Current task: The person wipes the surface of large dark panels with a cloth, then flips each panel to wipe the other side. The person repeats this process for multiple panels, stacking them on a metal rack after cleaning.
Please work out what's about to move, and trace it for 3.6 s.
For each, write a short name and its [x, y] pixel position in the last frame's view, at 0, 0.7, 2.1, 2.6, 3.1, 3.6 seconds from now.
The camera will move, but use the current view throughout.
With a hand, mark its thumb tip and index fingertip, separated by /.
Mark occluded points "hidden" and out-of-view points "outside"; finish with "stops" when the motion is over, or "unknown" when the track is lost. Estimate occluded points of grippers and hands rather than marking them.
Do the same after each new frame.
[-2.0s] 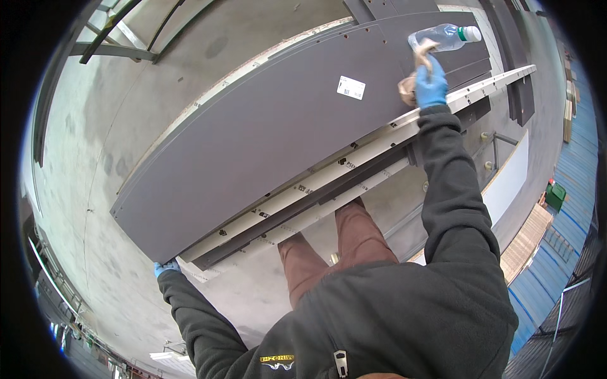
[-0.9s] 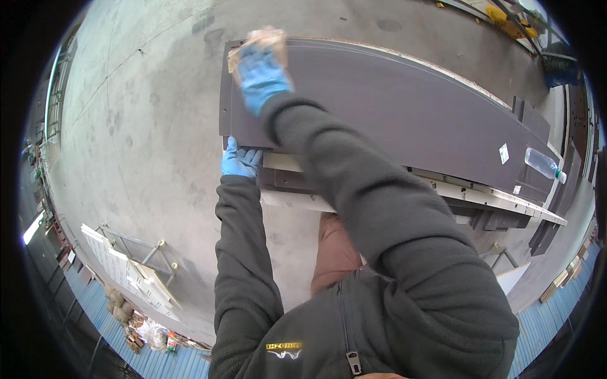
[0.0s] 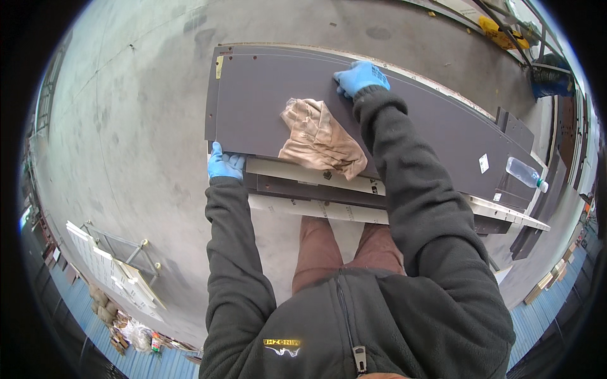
beige wiping cloth: [320, 139] [320, 139] [317, 70] [274, 128] [454, 165] [293, 135]
large dark gray panel: [375, 118] [376, 118] [378, 115] [370, 118] [365, 118] [359, 117]
right hand: [340, 79]/[344, 82] [342, 78]/[345, 85] [307, 88]/[309, 65] [268, 153]/[255, 135] [446, 175]/[454, 161] [275, 171]/[271, 141]

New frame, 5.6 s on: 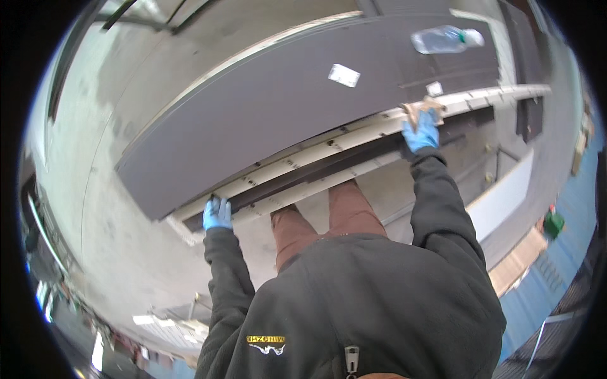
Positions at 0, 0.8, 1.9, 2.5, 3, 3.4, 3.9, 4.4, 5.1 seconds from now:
beige wiping cloth: [423, 113] [410, 122] stops
large dark gray panel: [261, 109] [243, 109] [229, 116] [220, 129] [220, 129] [226, 123] [213, 129] stops
left hand: [207, 201]/[212, 197] [188, 190]/[198, 186] [188, 192]/[195, 189] [162, 206]/[152, 205] [159, 210]/[145, 211] [158, 200]/[154, 209] stops
right hand: [413, 120]/[429, 107] [202, 184]/[210, 176] [189, 189]/[195, 180] [245, 157]/[235, 130] [261, 139]/[264, 112] [199, 171]/[206, 165] [171, 185]/[179, 176] [175, 180]/[182, 180] [172, 185]/[179, 181]

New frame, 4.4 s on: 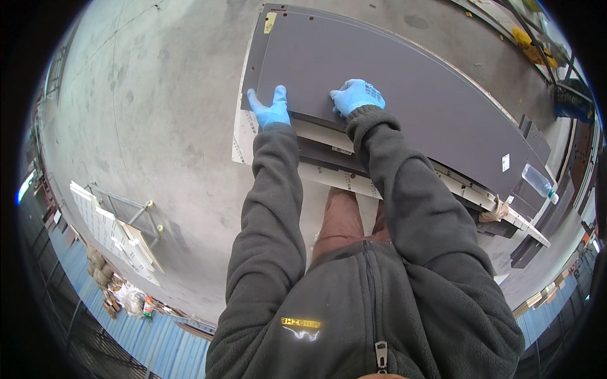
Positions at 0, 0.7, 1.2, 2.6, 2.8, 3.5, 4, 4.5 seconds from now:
beige wiping cloth: [496, 210] [496, 210] [496, 210] [496, 210] [496, 210] [496, 210] [499, 206] [490, 172]
large dark gray panel: [410, 97] [410, 99] [406, 100] [473, 100] [449, 108] [479, 111] [449, 118] [455, 112]
left hand: [281, 87]/[250, 90] [281, 85]/[249, 90] [262, 93]/[243, 91] [185, 48]/[212, 38] [192, 40]/[218, 30] [412, 33]/[401, 46] [364, 61]/[355, 55] [364, 83]/[356, 76]
right hand: [337, 92]/[341, 100] [333, 94]/[336, 96] [456, 136]/[453, 136] [550, 166]/[551, 162] [534, 162]/[537, 164] [537, 186]/[534, 176] [484, 207]/[494, 204] [501, 162]/[507, 160]

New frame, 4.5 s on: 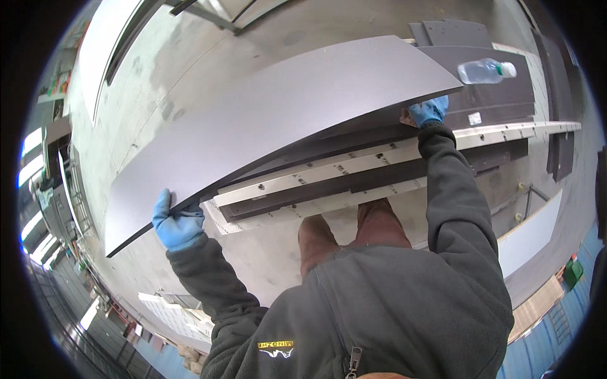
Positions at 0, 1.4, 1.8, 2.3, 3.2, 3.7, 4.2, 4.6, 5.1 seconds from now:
beige wiping cloth: [408, 117] [320, 165] [359, 175] [385, 186] [387, 105] [409, 71] [358, 70] [297, 83] [409, 67]
large dark gray panel: [270, 123] [247, 144] [285, 131] [305, 125] stops
left hand: [162, 194]/[162, 192] [164, 214]/[165, 206] [207, 177]/[207, 174] [232, 170]/[233, 168] [253, 123]/[232, 109] stops
right hand: [421, 95]/[428, 85] [310, 151]/[311, 142] [356, 182]/[351, 172] [389, 192]/[388, 188] [356, 116]/[375, 103] [397, 72]/[405, 66] [356, 88]/[360, 74] [299, 99]/[301, 81] [400, 85]/[410, 74]

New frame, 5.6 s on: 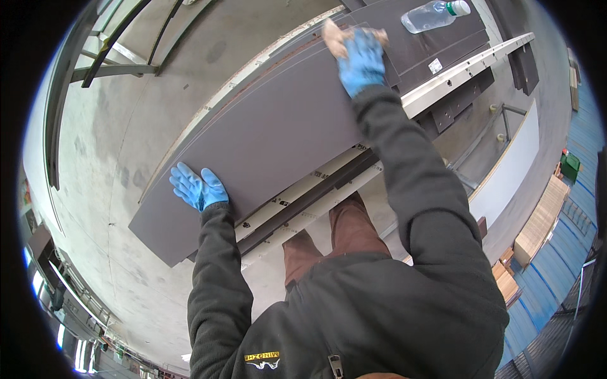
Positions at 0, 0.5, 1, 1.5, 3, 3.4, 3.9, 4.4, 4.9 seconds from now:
beige wiping cloth: [349, 40] [339, 114] [362, 53] [155, 197] [145, 230] [152, 234] [144, 236] [176, 242] [410, 94]
large dark gray panel: [266, 140] [266, 140] [266, 140] [265, 120] [253, 114] [259, 121] [262, 119] [257, 131] [257, 137]
left hand: [207, 167]/[179, 163] [208, 166]/[179, 162] [175, 215]/[158, 219] [179, 255]/[180, 244] [171, 268]/[174, 241] [172, 266]/[179, 239] [171, 267]/[179, 239] [168, 270]/[178, 242] [168, 256]/[171, 245]
right hand: [342, 58]/[348, 41] [318, 149]/[322, 128] [356, 54]/[370, 40] [160, 204]/[146, 191] [145, 233]/[132, 230] [164, 241]/[142, 237] [148, 237]/[135, 232] [196, 247]/[183, 245] [413, 99]/[413, 87]

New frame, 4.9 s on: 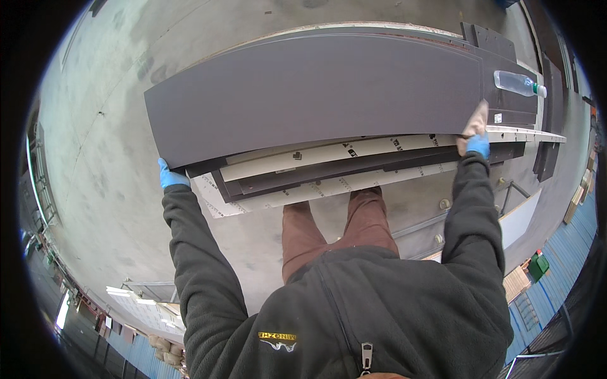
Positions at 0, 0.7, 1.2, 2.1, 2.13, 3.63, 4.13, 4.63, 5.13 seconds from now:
beige wiping cloth: [475, 126] [343, 46] [178, 142] [490, 200] [484, 203] [470, 100] [480, 115] [487, 132] hidden
left hand: [159, 158]/[168, 149] [164, 157]/[175, 146] [155, 165]/[172, 151] [203, 111]/[182, 111] [215, 107]/[193, 105] [201, 147]/[178, 157] [198, 146]/[176, 156] [152, 141]/[156, 147] [132, 137]/[148, 145]
right hand: [476, 130]/[479, 122] [329, 64]/[341, 49] [189, 164]/[176, 154] [502, 192]/[508, 189] [495, 192]/[500, 189] [454, 103]/[461, 99] [476, 127]/[486, 121] [470, 106]/[475, 110] [491, 106]/[481, 118]

